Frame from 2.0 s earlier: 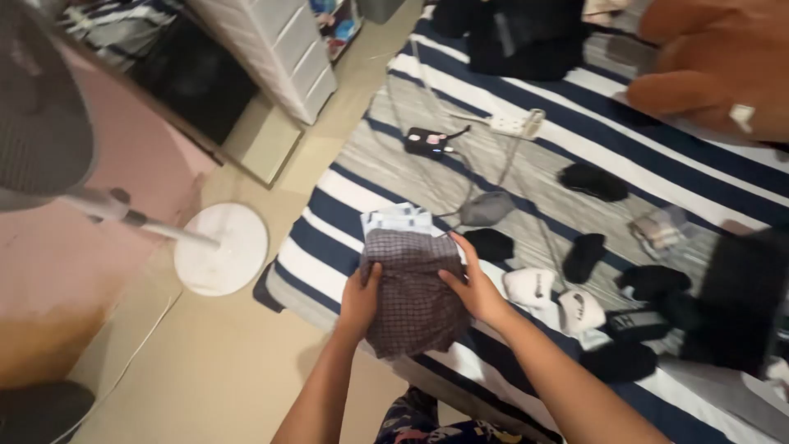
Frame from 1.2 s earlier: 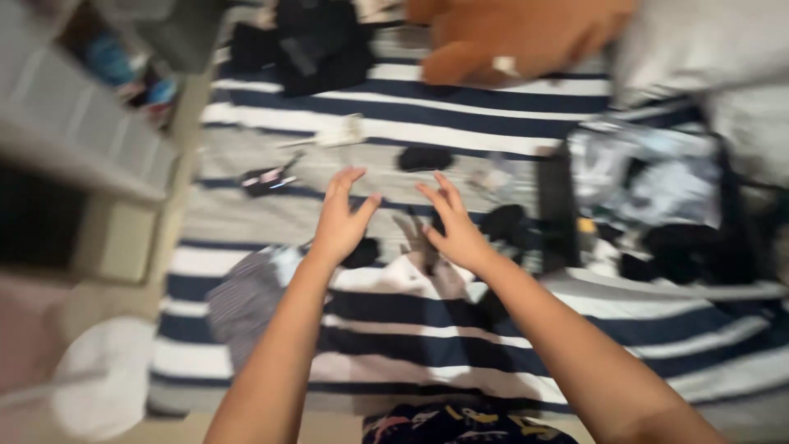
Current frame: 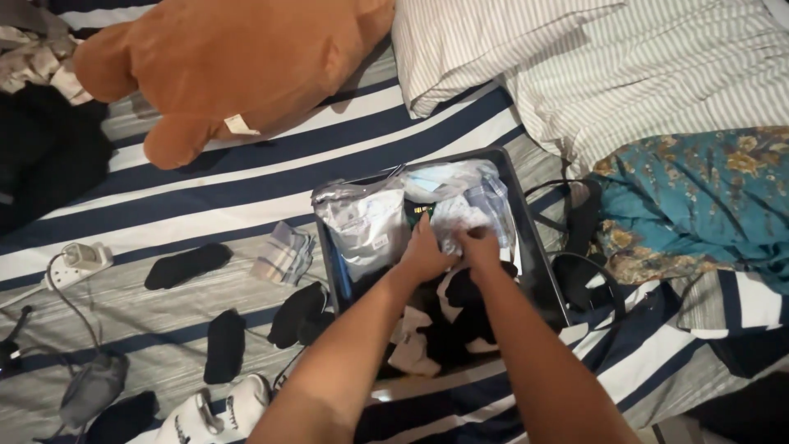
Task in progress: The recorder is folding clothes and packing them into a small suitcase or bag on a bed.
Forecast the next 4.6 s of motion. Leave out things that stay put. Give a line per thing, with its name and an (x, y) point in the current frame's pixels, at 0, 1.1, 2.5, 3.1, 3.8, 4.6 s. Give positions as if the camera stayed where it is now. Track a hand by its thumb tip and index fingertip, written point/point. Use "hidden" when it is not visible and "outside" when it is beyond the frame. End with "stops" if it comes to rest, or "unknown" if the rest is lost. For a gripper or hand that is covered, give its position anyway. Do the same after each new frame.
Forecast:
light blue patterned shorts: (461, 220) (199, 383) outside outside outside outside
left hand: (458, 258)/(424, 210) (139, 347)/(191, 305) outside outside outside outside
right hand: (456, 231)/(458, 231) (279, 342)/(280, 332) outside outside outside outside

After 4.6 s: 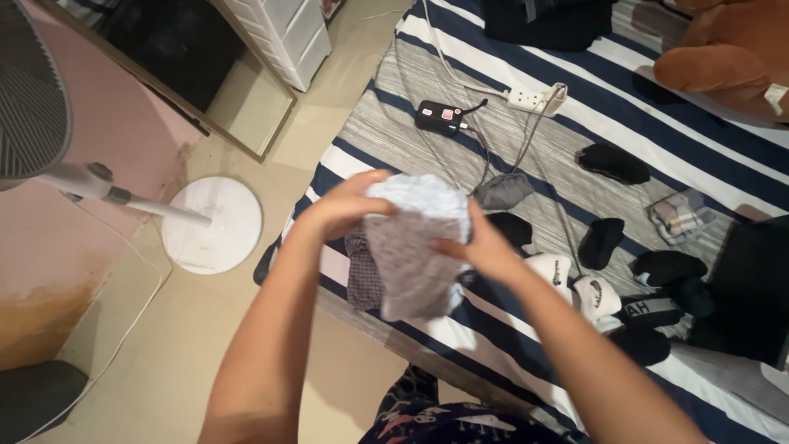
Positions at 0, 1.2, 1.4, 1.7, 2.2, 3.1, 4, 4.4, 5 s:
light blue patterned shorts: (417, 244) (415, 299) stops
blue plaid shorts: outside outside outside outside outside (550, 290) (420, 240) (451, 239) (451, 239)
left hand: (392, 216)/(404, 192) (779, 312)/(766, 302) outside outside outside (527, 277)/(530, 270) (407, 206)/(416, 193) (583, 196)/(589, 194) outside
right hand: (428, 247)/(451, 195) outside outside outside outside (571, 293)/(553, 291) (474, 258)/(468, 210) (687, 278)/(734, 233) outside

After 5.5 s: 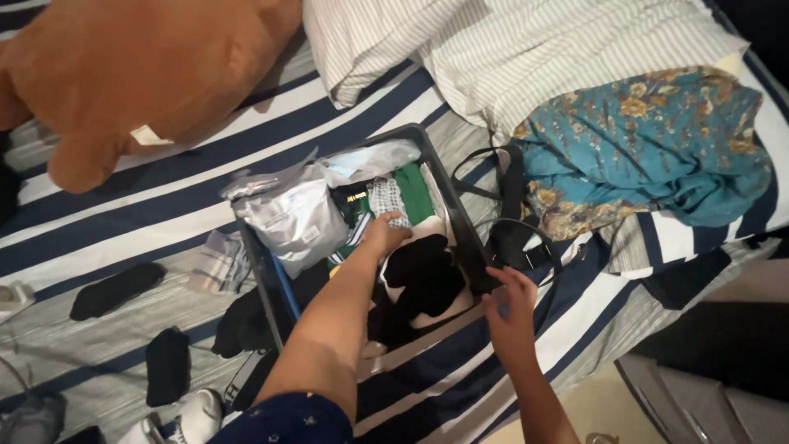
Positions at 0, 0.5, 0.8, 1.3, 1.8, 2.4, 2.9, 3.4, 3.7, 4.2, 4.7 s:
black and white gingham shorts: (387, 201) (405, 215) (374, 305) (154, 411) outside outside outside stops
black sock: (417, 260) (417, 260) (417, 260) (417, 260) (417, 260) (417, 260) (417, 260) (417, 260) (420, 262) (321, 256) hidden
left hand: (410, 234)/(400, 217) (389, 212)/(380, 210) (302, 286)/(298, 266) outside/(99, 398) outside outside (196, 346)/(178, 313) (339, 298)/(330, 276) (316, 285)/(308, 271) (348, 268)/(319, 265) (361, 296)/(342, 280)
right hand: (486, 296)/(492, 271) (471, 283)/(472, 261) (449, 279)/(392, 269) (183, 414)/(182, 393) outside outside (362, 343)/(362, 316) (435, 282)/(423, 232) (444, 278)/(428, 240) (360, 308)/(361, 270) (451, 286)/(441, 268)

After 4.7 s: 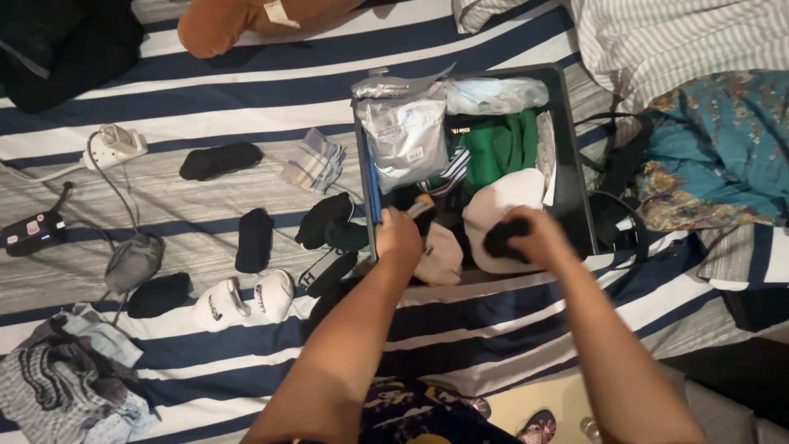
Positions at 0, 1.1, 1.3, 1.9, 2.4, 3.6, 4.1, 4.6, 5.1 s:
white ankle sock: (440, 253) (405, 187) (363, 197) (270, 222) (51, 347) (179, 376) (201, 355) (206, 341) (206, 335)
white ankle sock with logo: (425, 270) (425, 270) (408, 256) (378, 236) (128, 381) (118, 412) (173, 367) (178, 353) (172, 348)
black headband: (507, 238) (525, 242) stops
left hand: (416, 229)/(401, 209) (388, 177)/(391, 175) (346, 183)/(355, 184) (236, 201)/(238, 190) (38, 288)/(38, 287) (173, 383)/(171, 362) (183, 374)/(171, 356) (180, 378)/(196, 365) (203, 365)/(203, 353)
right hand: (512, 243)/(506, 223) (467, 244)/(456, 237) (424, 265)/(418, 240) (450, 186)/(438, 192) (276, 263)/(277, 260) (217, 353)/(212, 334) (203, 430)/(201, 385) (205, 376)/(215, 371) (223, 355)/(227, 347)

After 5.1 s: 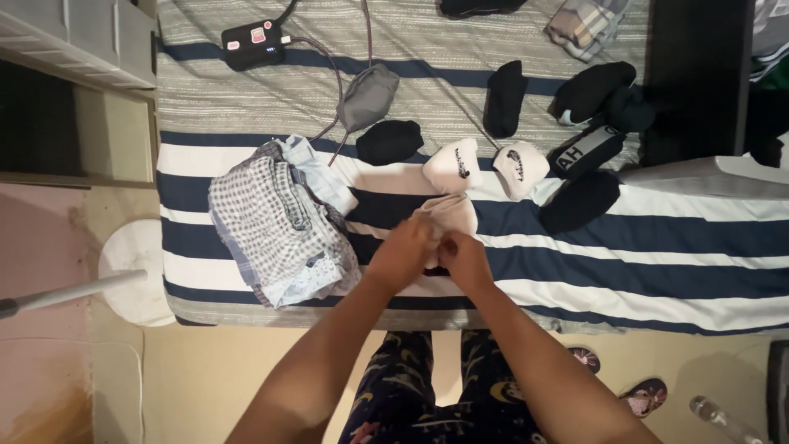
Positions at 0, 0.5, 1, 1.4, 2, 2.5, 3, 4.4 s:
white ankle sock: (449, 222) (449, 213) (441, 216) (441, 217) (505, 195) (505, 142) (568, 149) (647, 76)
white ankle sock with logo: (449, 222) (449, 213) (441, 216) (441, 217) (511, 196) (517, 144) (568, 149) (647, 76)
left hand: (428, 254)/(432, 241) (441, 220)/(432, 217) (436, 240)/(428, 201) (427, 242)/(430, 211) (487, 210)/(492, 164) (456, 117)/(463, 69) (552, 190)/(574, 82) (597, 104)/(605, 9)
right hand: (441, 249)/(442, 242) (447, 242)/(446, 217) (456, 228)/(442, 220) (453, 236)/(436, 222) (536, 149)/(496, 135) (625, 103)/(583, 111) (591, 134)/(598, 78) (639, 127)/(731, 15)

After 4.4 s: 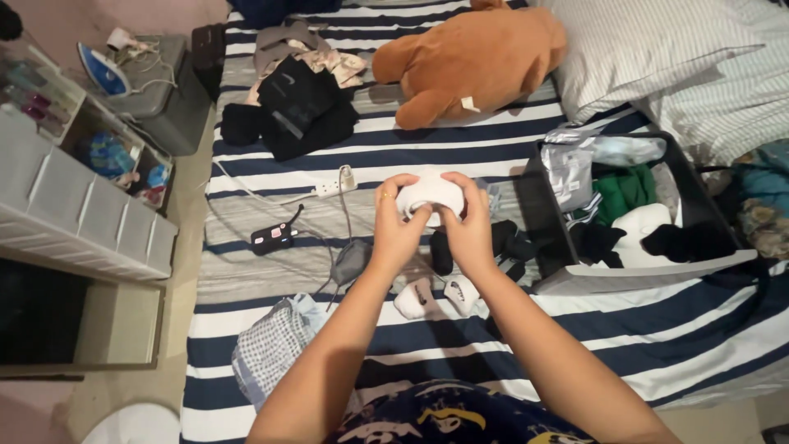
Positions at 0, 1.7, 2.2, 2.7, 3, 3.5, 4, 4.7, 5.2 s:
white ankle sock: (429, 195) (392, 239) stops
white ankle sock with logo: (429, 195) (392, 239) stops
black headband: (676, 242) (676, 242) (676, 242) (678, 219) (651, 162) (557, 196) (513, 187) (455, 228) (438, 212)
left hand: (425, 206)/(413, 182) (448, 241)/(450, 236) (624, 247)/(631, 242) (668, 226)/(671, 213) (661, 145)/(666, 132) (522, 179)/(507, 197) (446, 165)/(452, 169) (476, 227)/(465, 222) (495, 196)/(486, 185)

